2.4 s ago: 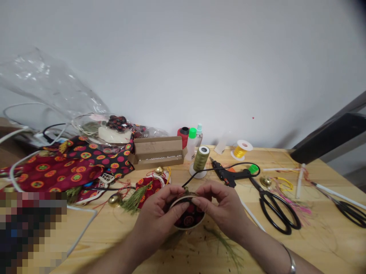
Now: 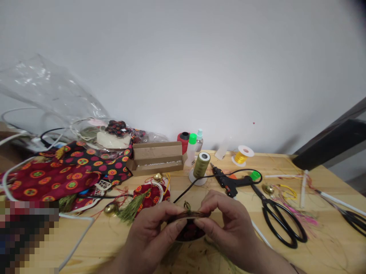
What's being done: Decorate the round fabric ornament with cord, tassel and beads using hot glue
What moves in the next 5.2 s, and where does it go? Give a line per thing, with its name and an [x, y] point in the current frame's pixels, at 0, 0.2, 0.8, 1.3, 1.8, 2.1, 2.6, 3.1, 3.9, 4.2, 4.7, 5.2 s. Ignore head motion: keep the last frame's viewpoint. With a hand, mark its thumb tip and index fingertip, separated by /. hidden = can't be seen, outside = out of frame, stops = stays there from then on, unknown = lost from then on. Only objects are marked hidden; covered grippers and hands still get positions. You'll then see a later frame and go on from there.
round fabric ornament with green tassel: [188, 227] [187, 226] [195, 217] [196, 221] [195, 228] [196, 228] [191, 211] [179, 194] [163, 256] [179, 266] [179, 233] [174, 230]
loose green thread scraps: [228, 263] [228, 263] [228, 263] [228, 263] [228, 263] [228, 263] [228, 263] [211, 246] [281, 222] [273, 221] [269, 224] [266, 226]
left hand: [182, 221]/[189, 222] [183, 220]/[189, 221] [181, 206]/[189, 195] [185, 212]/[189, 204] [175, 226]/[175, 215] [176, 225]/[177, 214] [183, 203]/[186, 201] [172, 189]/[171, 190] [145, 249]/[150, 238] [168, 256]/[171, 249] [173, 231]/[173, 225] [167, 230]/[165, 224]
right hand: [198, 218]/[203, 221] [198, 218]/[204, 222] [201, 195]/[206, 200] [203, 201]/[208, 204] [208, 218]/[216, 217] [208, 217]/[215, 217] [213, 184]/[206, 195] [223, 241]/[216, 248] [276, 200]/[277, 204] [265, 198]/[266, 204] [251, 218]/[250, 228] [212, 255]/[201, 245]

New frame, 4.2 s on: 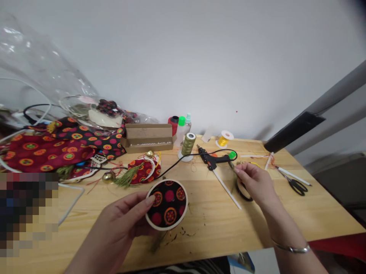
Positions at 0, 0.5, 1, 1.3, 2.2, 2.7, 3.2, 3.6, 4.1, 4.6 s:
round fabric ornament with green tassel: [166, 205] [167, 191] [163, 188] [169, 191] [186, 187] [183, 188] [185, 188] stops
left hand: [158, 198]/[161, 197] [162, 189]/[162, 187] [157, 187]/[156, 186] [165, 188]/[165, 186] [164, 200]/[184, 187] [175, 218]/[186, 223] [170, 227]/[176, 231] [174, 212]/[187, 202] [174, 208]/[181, 201] [174, 207]/[180, 201]
right hand: [233, 167]/[234, 172] [222, 181]/[221, 189] [192, 207]/[184, 202] [221, 235]/[220, 246] [196, 182]/[194, 188] [190, 184]/[189, 188] [198, 188]/[197, 181] [196, 223]/[198, 225] [189, 230]/[186, 239] [187, 234]/[190, 249]

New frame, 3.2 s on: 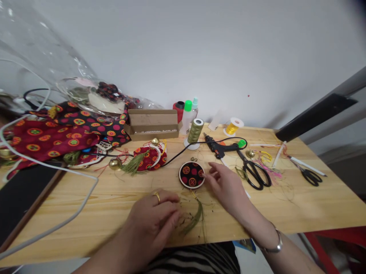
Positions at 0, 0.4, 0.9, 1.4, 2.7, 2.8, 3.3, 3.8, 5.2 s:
left hand: [178, 212]/[184, 216] [181, 198]/[194, 189] [181, 194]/[188, 188] [181, 193]/[187, 187] [183, 179]/[178, 166] [182, 181]/[181, 169] [182, 170]/[188, 172] [186, 166]/[189, 168] [176, 183]/[188, 172]
right hand: [205, 175]/[204, 169] [204, 209]/[205, 211] [197, 215]/[194, 224] [195, 219]/[198, 233] [205, 175]/[202, 175] [206, 175]/[202, 174] [193, 180]/[189, 177] [194, 191]/[186, 184] [194, 190]/[185, 185]

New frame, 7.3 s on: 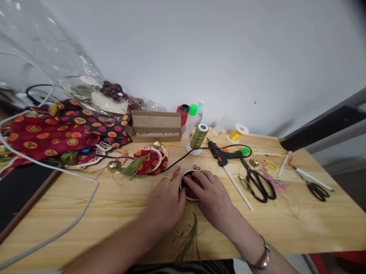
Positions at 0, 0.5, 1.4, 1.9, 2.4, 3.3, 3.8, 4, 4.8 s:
left hand: [180, 185]/[184, 174] [181, 186]/[184, 173] [182, 186]/[186, 177] [182, 187]/[185, 175] [181, 186]/[186, 174] [182, 187]/[183, 166] [182, 186]/[182, 166] [182, 186]/[182, 166] [184, 188]/[191, 175]
right hand: [196, 189]/[185, 178] [196, 190]/[185, 177] [197, 188]/[186, 176] [203, 183]/[193, 171] [203, 184]/[192, 172] [197, 187]/[186, 176] [198, 188]/[185, 175] [198, 187]/[186, 176] [204, 183]/[193, 176]

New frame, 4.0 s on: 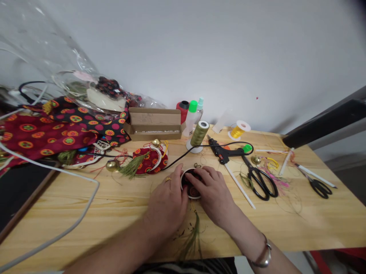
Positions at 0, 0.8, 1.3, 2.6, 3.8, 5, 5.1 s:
left hand: [183, 185]/[182, 165] [184, 186]/[191, 173] [186, 192]/[193, 180] [189, 192]/[193, 179] [197, 197]/[191, 167] [180, 192]/[180, 169] [180, 192]/[179, 169]
right hand: [198, 186]/[186, 175] [204, 181]/[193, 174] [203, 183]/[191, 174] [209, 174]/[201, 164] [203, 163]/[199, 165] [195, 204]/[195, 176] [195, 205]/[194, 175]

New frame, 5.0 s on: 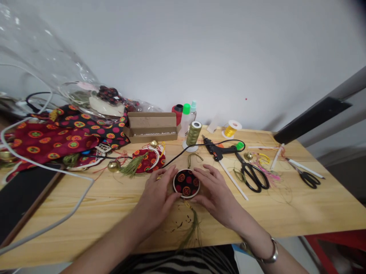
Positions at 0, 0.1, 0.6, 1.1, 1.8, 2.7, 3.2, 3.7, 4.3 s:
large black scissors: [250, 171] [250, 171] [250, 171] [250, 171] [250, 171] [250, 171] [249, 170] [248, 169] [229, 186]
left hand: [177, 188]/[177, 167] [177, 188]/[176, 167] [179, 192]/[176, 169] [181, 194]/[176, 169] [181, 192]/[178, 169] [182, 196]/[186, 185] [189, 198]/[193, 186] [194, 203]/[195, 190] [192, 205]/[194, 190]
right hand: [192, 198]/[190, 172] [191, 199]/[190, 171] [194, 195]/[192, 171] [195, 196]/[194, 171] [194, 193]/[192, 172] [183, 204]/[182, 180] [250, 175]/[249, 169] [255, 174]/[254, 168] [235, 191]/[229, 181]

